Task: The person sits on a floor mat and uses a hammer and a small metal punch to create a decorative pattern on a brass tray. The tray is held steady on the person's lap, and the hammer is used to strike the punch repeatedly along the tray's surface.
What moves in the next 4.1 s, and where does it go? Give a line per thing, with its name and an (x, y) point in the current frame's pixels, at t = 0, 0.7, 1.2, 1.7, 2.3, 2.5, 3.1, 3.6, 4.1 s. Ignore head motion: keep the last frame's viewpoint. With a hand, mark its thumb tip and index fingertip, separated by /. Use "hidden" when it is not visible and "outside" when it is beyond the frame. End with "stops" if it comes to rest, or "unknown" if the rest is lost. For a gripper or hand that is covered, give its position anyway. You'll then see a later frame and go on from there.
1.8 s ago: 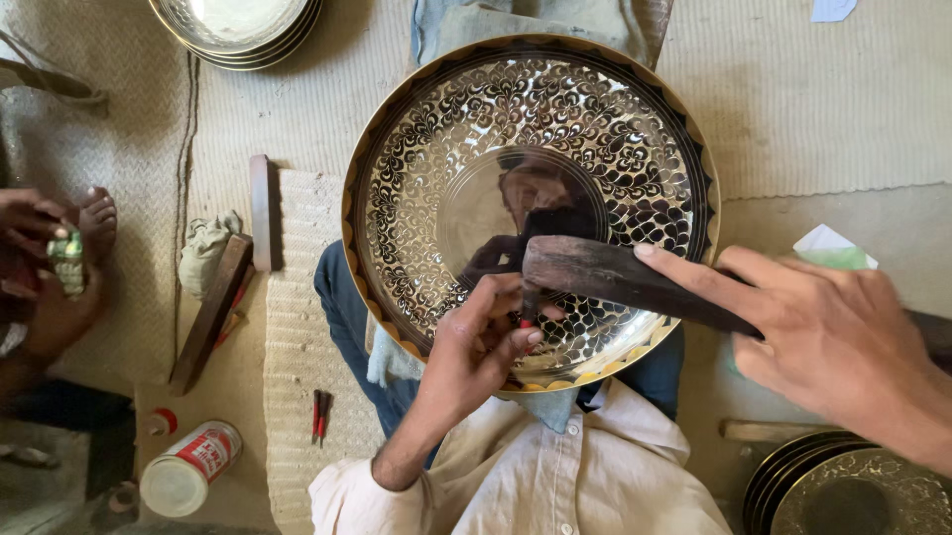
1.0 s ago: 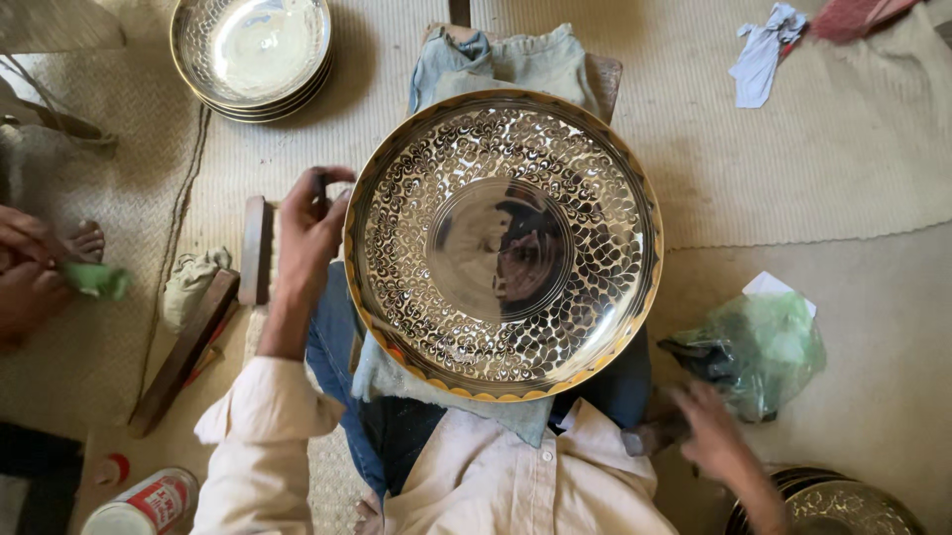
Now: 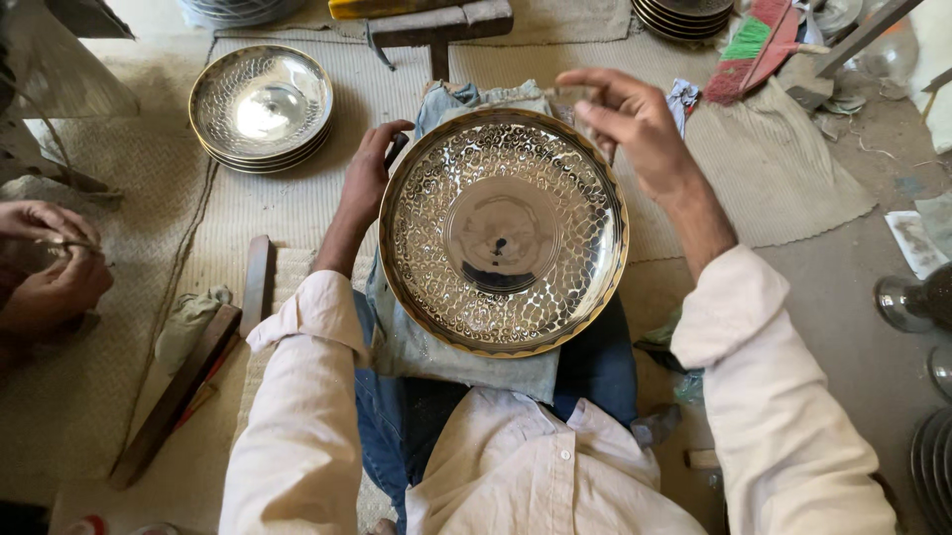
engraved brass tray: (503, 232) (492, 250) stops
dark wooden hammer stick: (654, 427) (654, 427) (654, 427) (654, 427) (654, 427) (654, 427) (690, 330) (707, 357) (716, 386)
metal punch with red band: (394, 150) (349, 213) (356, 240) (348, 217) (366, 158) (489, 242) (532, 272) (561, 317) (561, 322)
twisted rope: (573, 98) (499, 198) (495, 223) (504, 221) (501, 174) stops
left hand: (419, 166)/(409, 131) (365, 218)/(366, 214) (371, 246)/(366, 233) (361, 221)/(368, 210) (368, 174)/(373, 154) (474, 263)/(491, 243) (533, 298)/(540, 260) (548, 336)/(578, 299) (548, 336)/(579, 308)
right hand: (587, 115)/(570, 95) (626, 274)/(617, 265) (629, 225)/(612, 219) (631, 259)/(627, 252) (637, 265)/(640, 217) (649, 385)/(639, 345) (669, 383)/(683, 351) (648, 412)/(669, 375) (683, 420)/(694, 397)

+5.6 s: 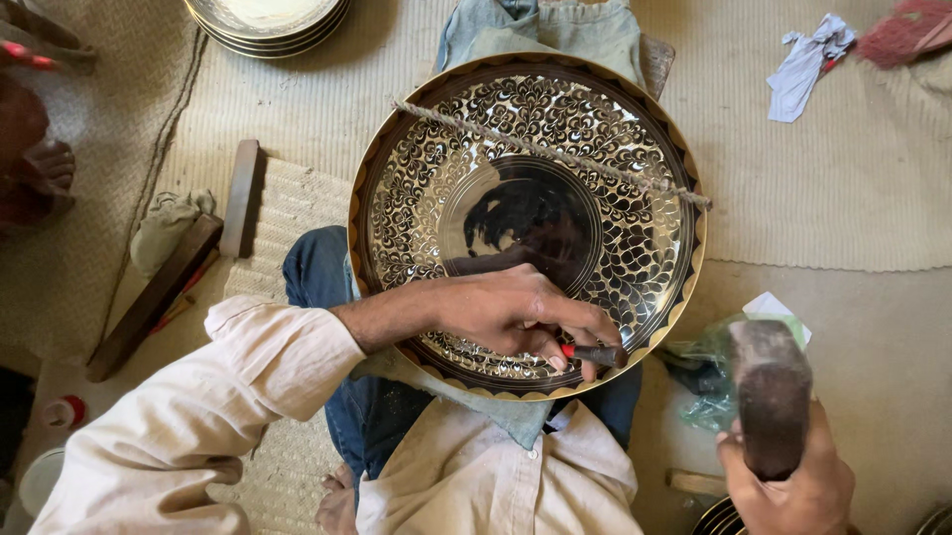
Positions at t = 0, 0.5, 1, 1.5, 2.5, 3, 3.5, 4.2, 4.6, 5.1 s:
dark wooden hammer stick: (772, 398) (726, 389) (688, 387) (701, 391) (751, 365) (697, 373) (791, 381) (725, 402) (817, 513) (705, 389)
metal punch with red band: (592, 354) (594, 345) (593, 350) (597, 348) (601, 339) (598, 339) (603, 342) (607, 327) (605, 344) (604, 347)
left hand: (558, 364)/(620, 345) (565, 360)/(624, 336) (570, 360)/(622, 334) (565, 350)/(623, 340) (581, 358)/(625, 328) (575, 351)/(627, 328) (572, 350)/(629, 330) (583, 353)/(642, 306) (577, 353)/(635, 334) (568, 349)/(634, 339)
right hand: (734, 438)/(812, 378) (732, 442)/(775, 383) (703, 435)/(725, 383) (727, 438)/(754, 404) (726, 411)/(791, 338) (743, 422)/(743, 363) (740, 413)/(823, 358) (631, 413)/(694, 378) (738, 453)/(859, 469) (701, 444)/(757, 399)

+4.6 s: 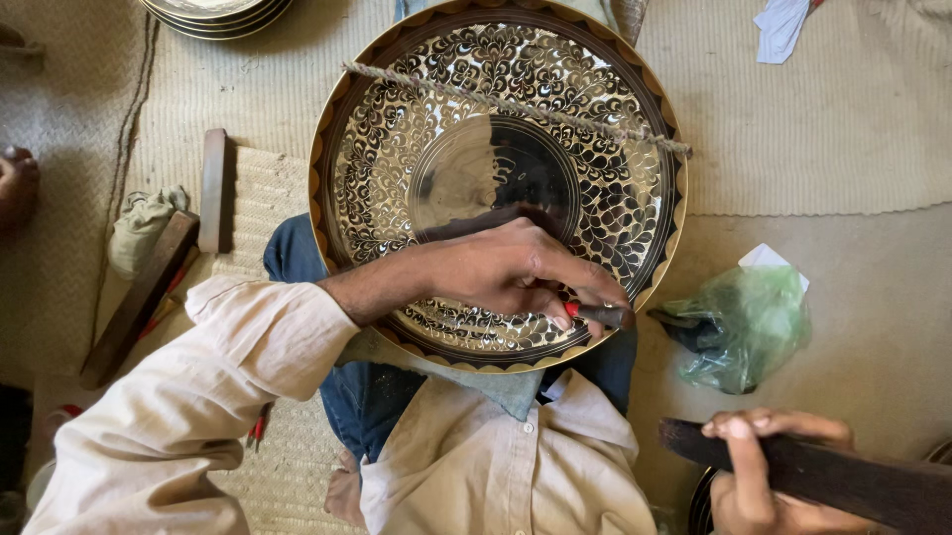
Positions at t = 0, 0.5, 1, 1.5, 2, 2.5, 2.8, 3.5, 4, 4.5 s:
dark wooden hammer stick: (826, 474) (707, 353) (778, 362) (738, 363) (846, 413) (710, 356) (720, 289) (786, 234) (687, 282) (652, 243)
metal punch with red band: (598, 314) (597, 317) (599, 320) (603, 321) (602, 308) (545, 238) (541, 245) (543, 256) (535, 266) (544, 259)
left hand: (569, 325)/(628, 302) (561, 321)/(628, 308) (559, 323)/(632, 310) (558, 321)/(633, 312) (558, 308)/(635, 292) (545, 267)/(553, 213) (536, 276)/(543, 222) (539, 281)/(555, 239) stops
right hand: (743, 416)/(871, 426) (705, 407)/(762, 360) (729, 406)/(784, 352) (746, 410)/(799, 345) (742, 397)/(795, 388) (614, 356)/(671, 322) (647, 349)/(688, 325) (709, 313)/(768, 249) (700, 302)/(707, 231) (710, 297)/(683, 240)

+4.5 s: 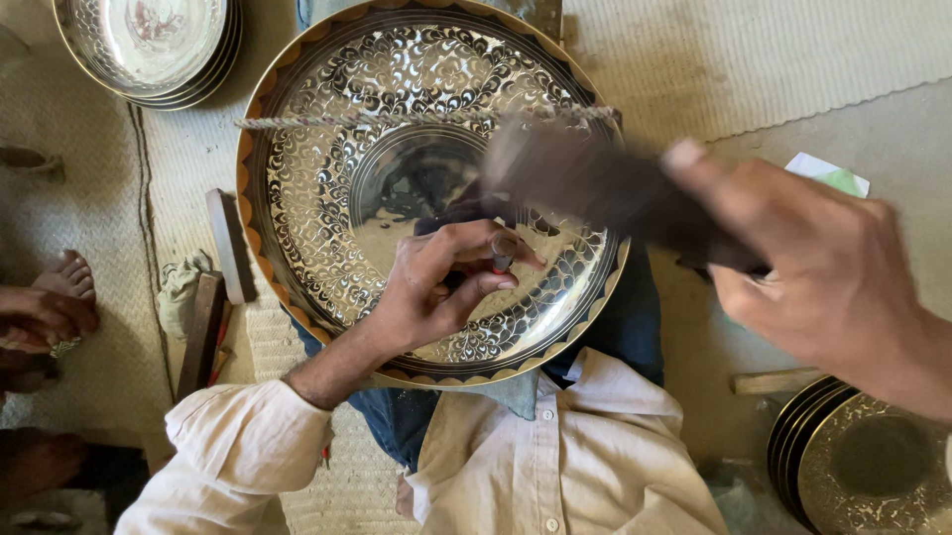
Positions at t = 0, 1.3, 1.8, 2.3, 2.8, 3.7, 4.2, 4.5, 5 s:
dark wooden hammer stick: (632, 196) (664, 228) (655, 235) (599, 186) (607, 219) (632, 228) (642, 227) (649, 226) (594, 212)
metal punch with red band: (501, 256) (480, 269) (487, 272) (485, 258) (488, 265) (490, 267) (457, 250) (477, 270) (483, 268)
left hand: (508, 282)/(506, 238) (485, 280)/(470, 231) (496, 286)/(493, 257) (492, 283)/(487, 239) (490, 283)/(492, 240) (491, 283)/(496, 242) (477, 276)/(455, 227) (482, 288)/(480, 246) (481, 290)/(487, 249)
right hand: (725, 239)/(661, 189) (728, 226)/(637, 183) (690, 238)/(630, 194) (696, 238)/(624, 176) (691, 240)/(633, 173) (712, 235)/(654, 175) (713, 244)/(629, 177) (721, 226)/(627, 185) (675, 243)/(617, 176)

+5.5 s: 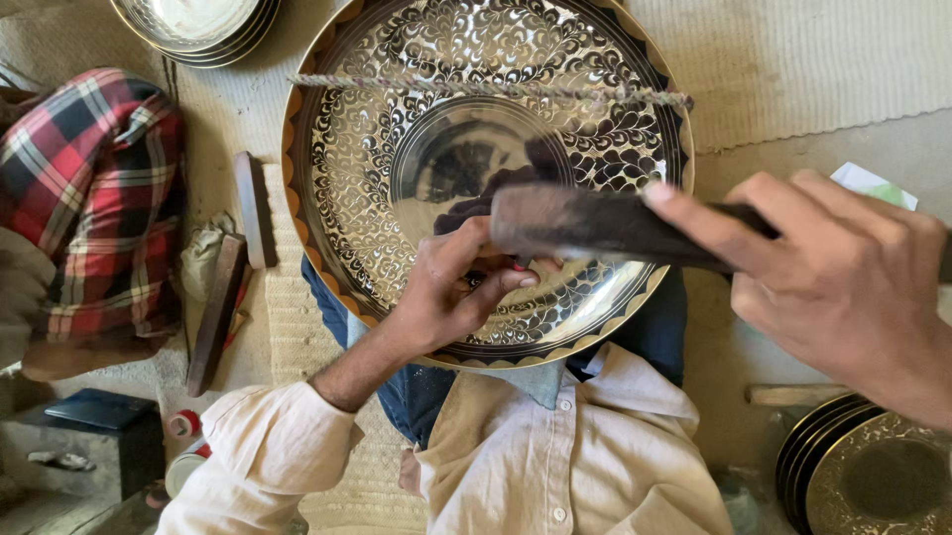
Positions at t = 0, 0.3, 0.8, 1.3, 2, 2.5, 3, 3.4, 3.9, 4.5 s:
dark wooden hammer stick: (677, 233) (672, 185) (666, 234) (744, 144) (679, 229) (640, 231) (639, 229) (636, 225) (639, 169) (637, 179)
metal punch with red band: (521, 263) (522, 253) (521, 264) (515, 244) (477, 259) (490, 284) (498, 270) stops
left hand: (520, 274)/(534, 235) (526, 278)/(535, 238) (529, 278)/(532, 237) (519, 269)/(524, 222) (501, 280)/(469, 242) (507, 288)/(490, 247) (510, 284)/(493, 244) (513, 283)/(498, 244) stops
right hand: (729, 244)/(671, 171) (721, 241)/(702, 159) (747, 253)/(699, 171) (737, 239)/(756, 148) (763, 247)/(665, 186) (743, 212)/(639, 189) (746, 233)/(651, 184) (742, 237)/(652, 179) (739, 245)/(666, 164) (759, 236)/(658, 168)

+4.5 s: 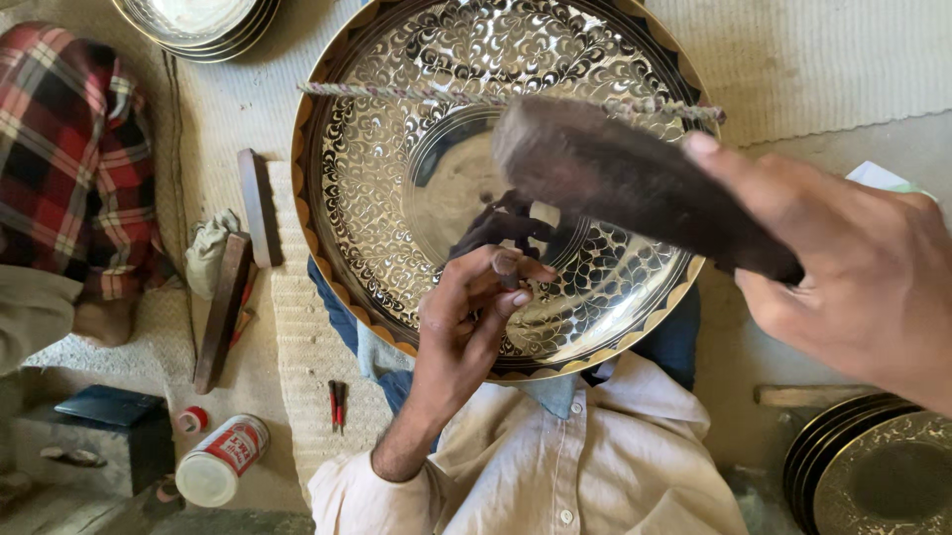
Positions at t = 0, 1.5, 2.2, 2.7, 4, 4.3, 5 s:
dark wooden hammer stick: (650, 189) (772, 216) (848, 116) (622, 202) (621, 220) (644, 243) (647, 214)
metal punch with red band: (507, 273) (502, 283) (506, 279) (510, 279) (513, 282) (518, 291) (513, 276)
left hand: (515, 294)/(509, 253) (525, 304)/(496, 260) (530, 304)/(499, 260) (530, 303)/(506, 262) (532, 307)/(514, 268) (531, 305)/(514, 269) (529, 299)/(505, 257)
right hand: (776, 248)/(674, 180) (692, 300)/(749, 254) (741, 254)/(767, 160) (744, 253)/(638, 172) (755, 238)/(639, 192) (758, 246)/(635, 188) (775, 228)/(648, 165)

